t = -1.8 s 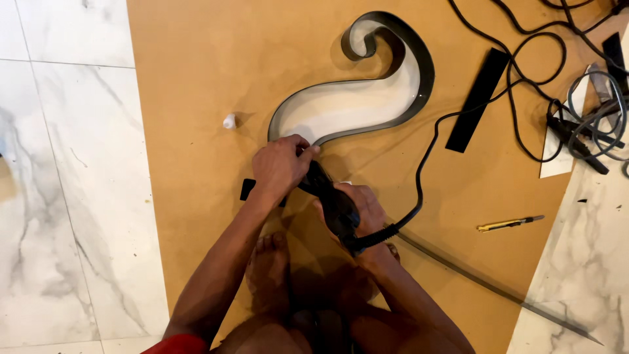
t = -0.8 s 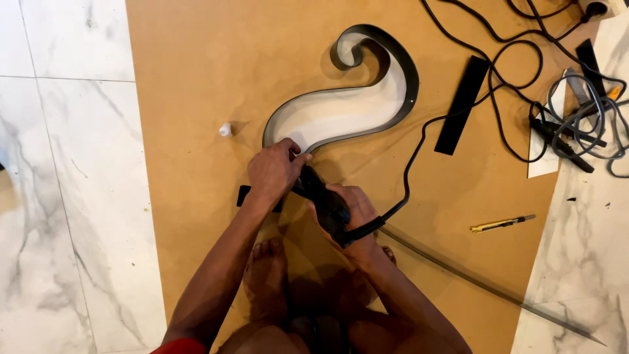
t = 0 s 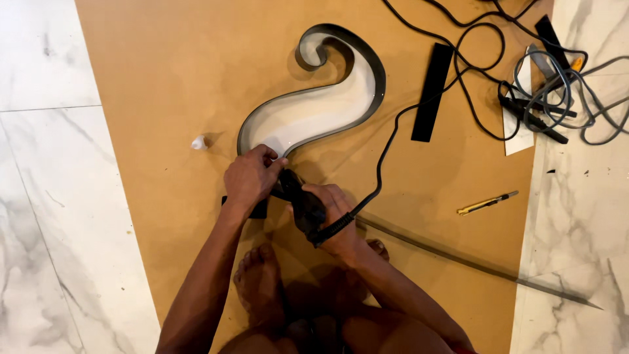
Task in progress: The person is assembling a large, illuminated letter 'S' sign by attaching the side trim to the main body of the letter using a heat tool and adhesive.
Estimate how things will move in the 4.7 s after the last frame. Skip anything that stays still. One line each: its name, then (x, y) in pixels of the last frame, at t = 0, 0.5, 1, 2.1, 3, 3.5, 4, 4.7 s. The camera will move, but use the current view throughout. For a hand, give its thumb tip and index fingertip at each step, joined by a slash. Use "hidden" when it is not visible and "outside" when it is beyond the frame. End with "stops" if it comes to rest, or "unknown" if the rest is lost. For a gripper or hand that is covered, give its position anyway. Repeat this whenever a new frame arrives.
left hand: (285, 160)/(274, 160) (284, 160)/(274, 159) (284, 160)/(273, 160) (283, 161)/(271, 160) (321, 140)/(303, 85) (321, 143)/(302, 87) (329, 141)/(308, 76) (337, 128)/(322, 57)

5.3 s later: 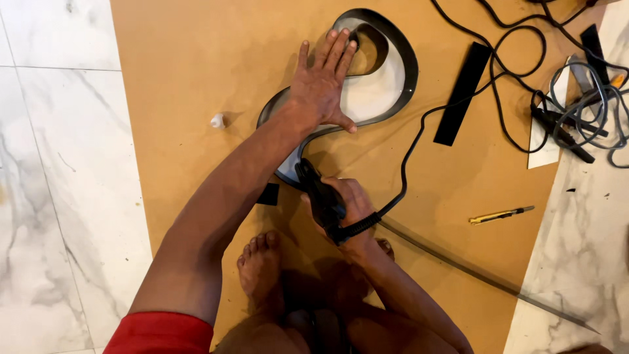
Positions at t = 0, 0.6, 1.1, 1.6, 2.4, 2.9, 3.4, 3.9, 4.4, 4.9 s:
left hand: (357, 133)/(354, 43) (354, 134)/(353, 43) (356, 131)/(362, 49) (357, 130)/(362, 49) (346, 141)/(344, 80) (313, 151)/(304, 106) (308, 151)/(296, 108) (307, 149)/(298, 110) (299, 151)/(292, 116) (288, 157)/(269, 127)

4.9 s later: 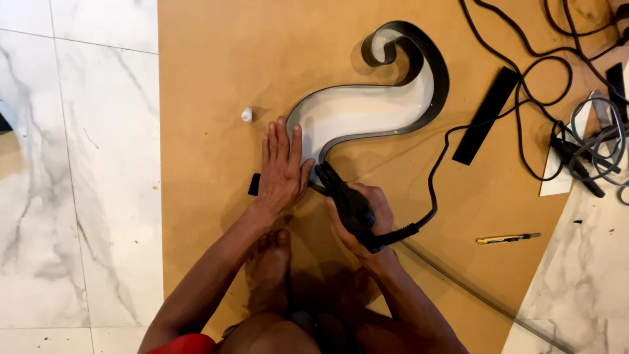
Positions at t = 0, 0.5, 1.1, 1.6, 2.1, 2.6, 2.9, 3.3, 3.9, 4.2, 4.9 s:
black corded hair straightener: (349, 206) (353, 205) (358, 222) (363, 224) (365, 218) (361, 225) (361, 224) (362, 225) (368, 223) (374, 217) (372, 218)
left hand: (313, 159)/(299, 127) (318, 158)/(302, 125) (319, 157)/(303, 124) (314, 155)/(287, 123) (325, 178)/(329, 148) (322, 165)/(328, 168) (330, 160)/(340, 151) (334, 164)/(339, 148) (325, 187)/(333, 162) (335, 172)/(334, 161) (317, 177)/(349, 156)
right hand: (331, 197)/(351, 182) (334, 200)/(353, 183) (333, 212)/(352, 198) (343, 215)/(360, 199) (362, 210)/(364, 189) (345, 220)/(358, 200) (344, 217)/(362, 199) (346, 217)/(362, 199) (353, 218)/(363, 201) (374, 206)/(368, 195) (372, 211)/(363, 197)

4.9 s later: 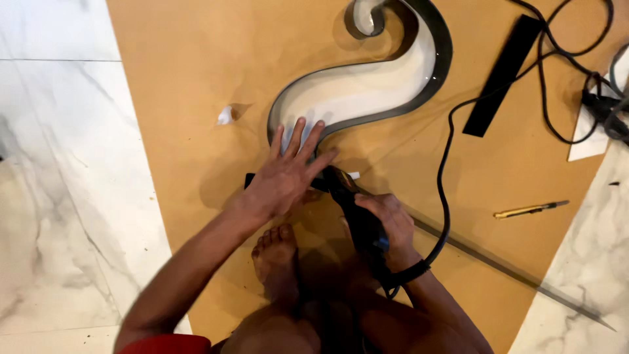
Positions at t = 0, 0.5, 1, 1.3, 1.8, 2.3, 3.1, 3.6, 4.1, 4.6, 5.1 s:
small white glue bottle: (225, 116) (225, 116) (225, 116) (225, 116) (225, 116) (225, 116) (225, 116) (225, 116) (225, 116) (247, 171) (289, 210)
left hand: (307, 175)/(338, 149) (321, 163)/(289, 120) (317, 159)/(284, 116) (318, 161)/(283, 116) (310, 179)/(324, 141) (317, 170)/(313, 163) (309, 171)/(320, 158) (309, 198)/(315, 155) (244, 126)/(205, 106) (258, 175)/(247, 167) (298, 221)/(291, 210)
right hand: (361, 216)/(351, 199) (340, 220)/(353, 201) (341, 219)/(351, 202) (343, 217)/(352, 200) (349, 210)/(352, 197) (359, 221)/(354, 198) (356, 229)/(353, 198) (353, 221)/(354, 199) (351, 218)/(354, 198) (344, 219)/(356, 201) (343, 217)/(355, 201)

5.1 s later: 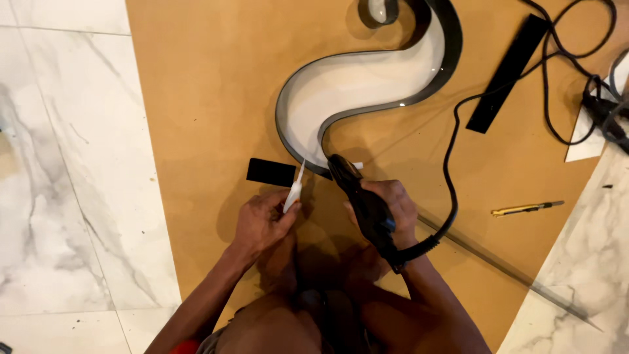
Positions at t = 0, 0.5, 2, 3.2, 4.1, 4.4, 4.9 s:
small white glue bottle: (293, 195) (299, 194) (307, 174) (251, 151) (254, 141) stops
left hand: (301, 206)/(295, 195) (306, 208)/(298, 198) (315, 179)/(304, 195) (259, 156)/(253, 149) (294, 173)/(289, 193) (327, 156)/(309, 174) (327, 156)/(308, 171)

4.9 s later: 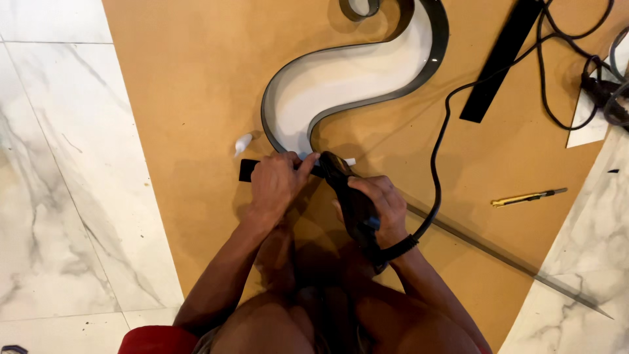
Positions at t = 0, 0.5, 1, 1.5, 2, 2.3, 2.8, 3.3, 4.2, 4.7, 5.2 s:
left hand: (315, 155)/(297, 171) (314, 153)/(295, 173) (305, 147)/(291, 174) (306, 148)/(291, 174) (306, 146)/(292, 174) (305, 144)/(293, 174) (305, 145)/(291, 174) stops

